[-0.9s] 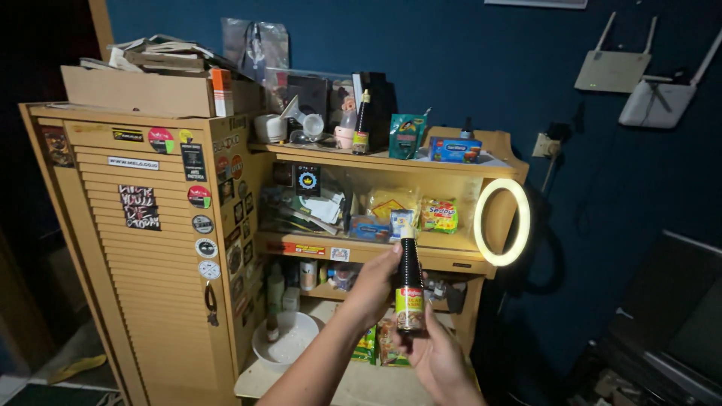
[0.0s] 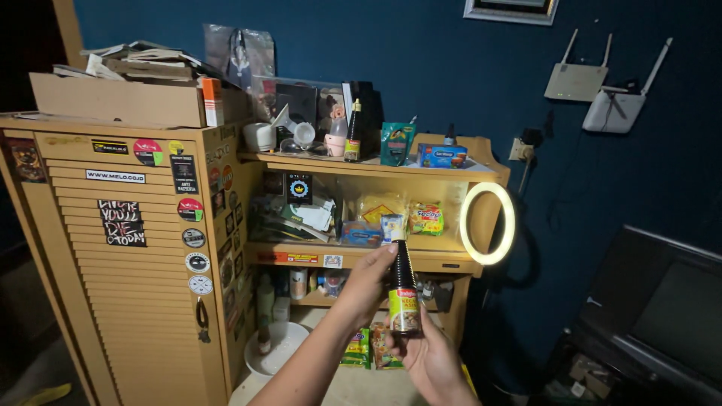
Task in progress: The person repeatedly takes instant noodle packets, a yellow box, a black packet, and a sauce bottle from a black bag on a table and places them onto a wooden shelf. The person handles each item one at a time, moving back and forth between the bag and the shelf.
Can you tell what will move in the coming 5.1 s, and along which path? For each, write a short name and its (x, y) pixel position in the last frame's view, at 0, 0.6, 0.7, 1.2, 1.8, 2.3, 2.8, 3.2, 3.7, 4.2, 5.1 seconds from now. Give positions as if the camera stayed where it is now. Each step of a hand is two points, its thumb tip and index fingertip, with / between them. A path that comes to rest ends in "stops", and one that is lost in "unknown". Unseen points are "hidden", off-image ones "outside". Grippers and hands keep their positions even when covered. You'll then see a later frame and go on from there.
dark soy sauce bottle with yellow label: (404, 291) (388, 295) (387, 295) (382, 293) (387, 298) (391, 301) (397, 308) (392, 320) (354, 343) (297, 353) (265, 388)
left hand: (393, 248)/(406, 252) (377, 253)/(388, 259) (376, 254)/(388, 261) (371, 255)/(386, 268) (376, 257)/(392, 269) (380, 261)/(396, 274) (386, 273)/(399, 284) (379, 287)/(393, 298) (351, 354)/(351, 336) (295, 379)/(295, 350) (262, 405)/(260, 384)
right hand: (426, 307)/(395, 307) (412, 314)/(380, 316) (410, 314)/(378, 318) (405, 314)/(373, 315) (408, 319)/(379, 319) (412, 322)/(381, 323) (417, 330)/(390, 330) (414, 340)/(394, 342) (369, 363)/(354, 371) (299, 386)/(298, 372) outside/(273, 405)

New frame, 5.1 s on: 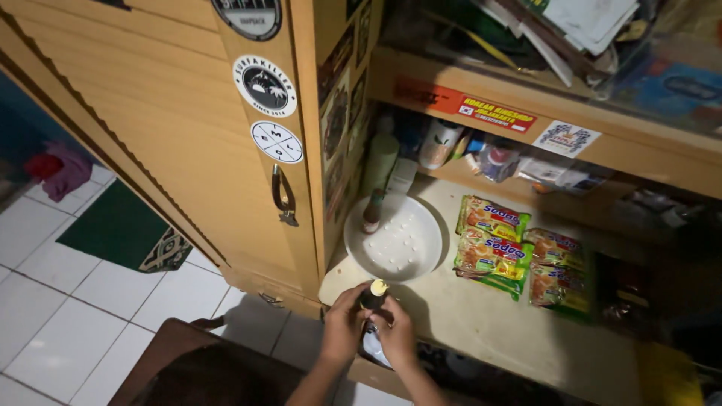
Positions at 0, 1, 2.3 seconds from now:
left hand: (367, 312)/(366, 283) (275, 352)/(276, 338) outside
right hand: (373, 316)/(377, 296) (391, 368)/(385, 351) outside/(234, 398)

